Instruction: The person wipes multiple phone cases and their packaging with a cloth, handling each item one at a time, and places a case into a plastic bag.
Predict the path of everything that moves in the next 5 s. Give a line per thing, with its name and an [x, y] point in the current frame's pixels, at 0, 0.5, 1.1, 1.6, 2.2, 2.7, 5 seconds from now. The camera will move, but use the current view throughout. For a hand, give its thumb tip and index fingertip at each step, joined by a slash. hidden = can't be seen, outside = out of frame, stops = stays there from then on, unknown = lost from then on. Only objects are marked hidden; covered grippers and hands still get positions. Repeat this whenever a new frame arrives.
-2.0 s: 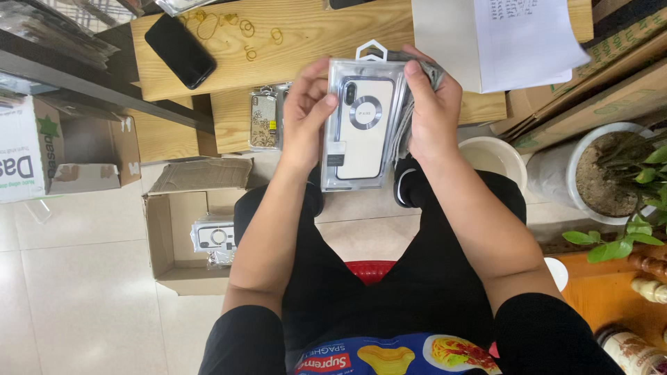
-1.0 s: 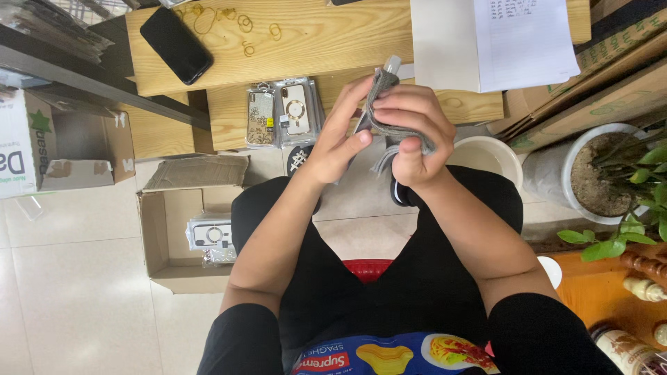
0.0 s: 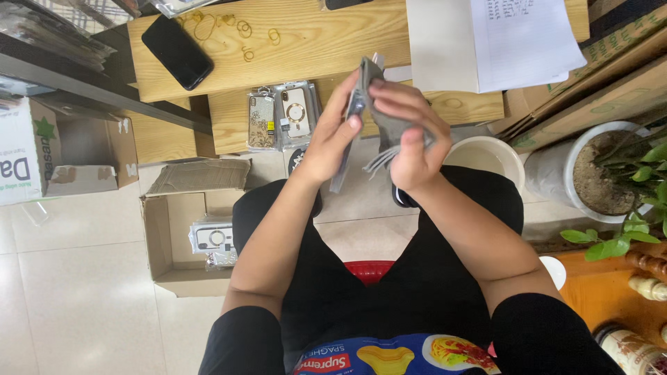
packaged phone case with dark blue trim: [350, 120] [351, 140] [359, 148] [270, 85] [315, 56] [328, 49] hidden
gray cleaning cloth: [384, 117] [380, 96] [359, 83] [303, 152] [427, 82] [428, 80] [410, 81]
left hand: [358, 123]/[363, 78] [326, 99]/[364, 81] [345, 112]/[381, 113] [216, 62]/[278, 41] [295, 56]/[299, 56] [331, 85]/[308, 42] unknown
right hand: [415, 137]/[377, 110] [343, 165]/[322, 112] [347, 114]/[351, 57] [304, 196]/[279, 172] [476, 48]/[457, 45] [479, 46]/[454, 42] [458, 42]/[438, 41]

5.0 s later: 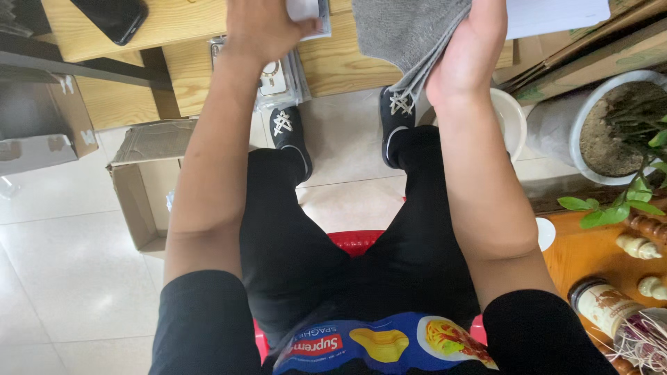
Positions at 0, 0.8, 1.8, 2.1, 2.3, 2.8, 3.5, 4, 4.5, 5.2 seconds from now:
gray cleaning cloth: [406, 33] hidden hidden [410, 27] [375, 59] [388, 108] [358, 123] [345, 121] [396, 152] [450, 105]
packaged phone case with gold trim: [275, 77] [275, 77] [290, 56] [347, 116] [314, 167] [249, 256] [280, 101] [222, 100] [331, 121] outside
clear plastic bag: [275, 77] [275, 77] [289, 54] [348, 110] [312, 157] [247, 223] [268, 43] [191, 48] [201, 19] hidden

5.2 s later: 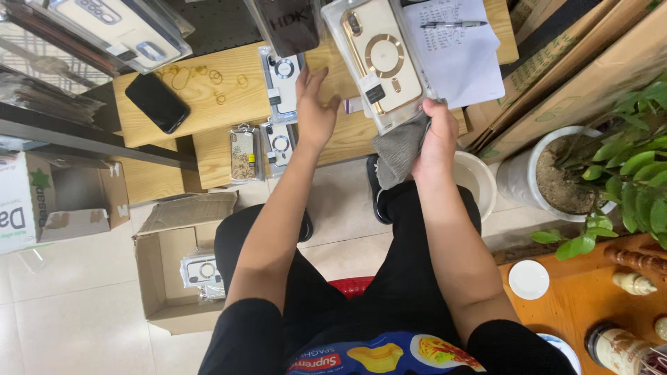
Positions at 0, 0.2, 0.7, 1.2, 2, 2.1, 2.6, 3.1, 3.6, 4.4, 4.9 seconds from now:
gray cleaning cloth: [398, 151] [370, 166] [349, 164] [331, 148] [308, 137] [305, 135] [294, 177] [338, 153] [304, 144] [316, 185] [302, 122]
packaged phone case with gold trim: [381, 57] [338, 80] [256, 145] [314, 180] [298, 180] [302, 181] [279, 141] [259, 143] [302, 166] [232, 138] [310, 180]
left hand: [337, 100]/[327, 73] [288, 123]/[302, 101] [218, 153]/[262, 113] [305, 186]/[340, 170] [281, 185]/[327, 149] [281, 175]/[325, 145] [237, 148]/[301, 129] [220, 132]/[270, 110] [280, 147]/[308, 124] [188, 130]/[235, 101] [287, 145]/[325, 130]
right hand: [427, 106]/[427, 112] [384, 121]/[386, 127] [371, 121]/[365, 133] [318, 203]/[330, 143] [311, 184]/[304, 130] [299, 191]/[288, 139] [287, 232]/[264, 202] [362, 154]/[346, 141] [292, 198]/[275, 156] [335, 178]/[324, 170] [301, 164]/[292, 118]

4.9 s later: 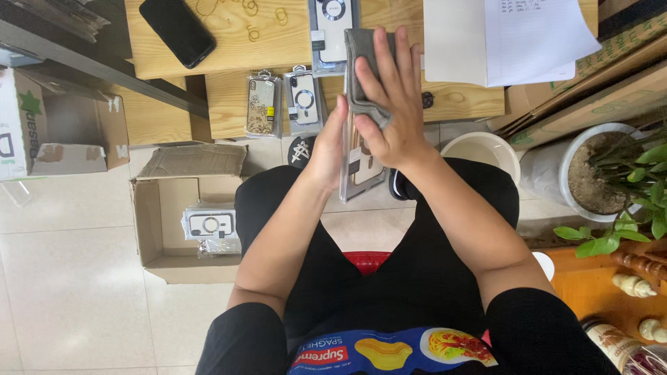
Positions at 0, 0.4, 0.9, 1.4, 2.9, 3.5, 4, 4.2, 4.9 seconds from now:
gray cleaning cloth: [371, 75] [344, 124] [321, 162] [415, 88] [399, 126] [393, 132] [362, 145] [388, 111] [380, 92]
packaged phone case with gold trim: [361, 146] [334, 95] [278, 86] [362, 125] [358, 108] [323, 74] [284, 68] [310, 75] [362, 120]
left hand: [342, 101]/[384, 90] [290, 80]/[355, 82] [221, 68]/[282, 37] [320, 80]/[345, 71] [306, 121]/[325, 95] [275, 76]/[315, 57] [247, 79]/[296, 39] [278, 82]/[333, 55] [349, 106]/[385, 95]
right hand: [359, 126]/[362, 69] [321, 176]/[299, 137] [328, 200]/[301, 177] [433, 102]/[414, 63] [421, 129]/[414, 105] [398, 107]/[387, 96] [383, 125]/[377, 109] [420, 102]/[412, 100] [359, 147]/[348, 97]

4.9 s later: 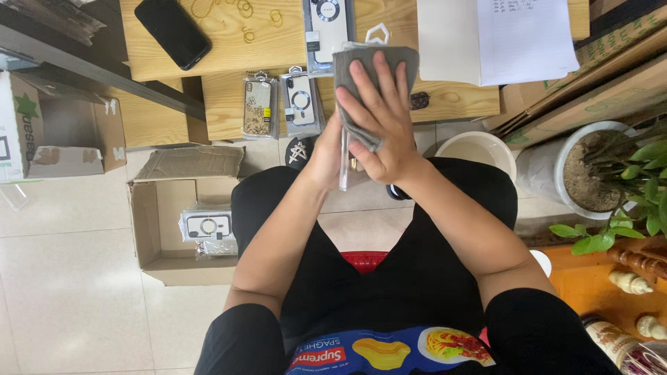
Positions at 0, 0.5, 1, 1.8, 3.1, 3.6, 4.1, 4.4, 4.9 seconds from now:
gray cleaning cloth: [373, 92] [332, 137] [382, 116] [325, 137] [338, 120] [323, 147] [364, 116] [338, 125] [337, 120]
packaged phone case with gold trim: [356, 120] [315, 74] [322, 88] [307, 88] [318, 77] [267, 84] [278, 91] stops
left hand: [344, 106]/[379, 95] [272, 77]/[335, 63] [334, 95]/[309, 45] [306, 80]/[293, 49] [321, 88]/[304, 56] [227, 67]/[249, 61] [228, 78]/[265, 69] [235, 91]/[277, 74] [231, 96]/[270, 73]
right hand: [354, 146]/[342, 97] [318, 196]/[294, 161] [412, 113]/[382, 87] [332, 177]/[307, 150] [342, 151]/[324, 117] [332, 180]/[309, 162] [375, 162]/[349, 121] [335, 174]/[321, 131] [336, 161]/[327, 121]

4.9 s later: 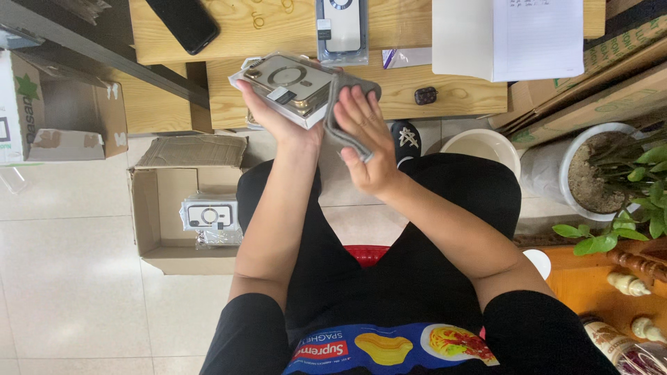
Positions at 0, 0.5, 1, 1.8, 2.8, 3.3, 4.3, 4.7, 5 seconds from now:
gray cleaning cloth: [348, 112] [360, 145] [384, 113] [379, 122] [390, 112] [411, 99] [380, 79] [345, 114] [329, 145]
packaged phone case with gold trim: [289, 86] [260, 80] [313, 105] [306, 109] [318, 97] [335, 64] [365, 143] [342, 87] [301, 78]
left hand: [240, 85]/[280, 63] [227, 108]/[236, 61] [299, 158]/[292, 81] [302, 164]/[305, 78] [301, 142]/[300, 60] [289, 69]/[271, 49] [353, 94]/[379, 75] [306, 75]/[351, 49] [246, 57]/[307, 25]
right hand: [346, 155]/[338, 113] [391, 142]/[379, 129] [409, 110]/[383, 89] [404, 115]/[380, 95] [417, 107]/[391, 90] [382, 113]/[396, 88] [363, 139]/[364, 80] [334, 178]/[312, 133] [327, 198]/[302, 168]

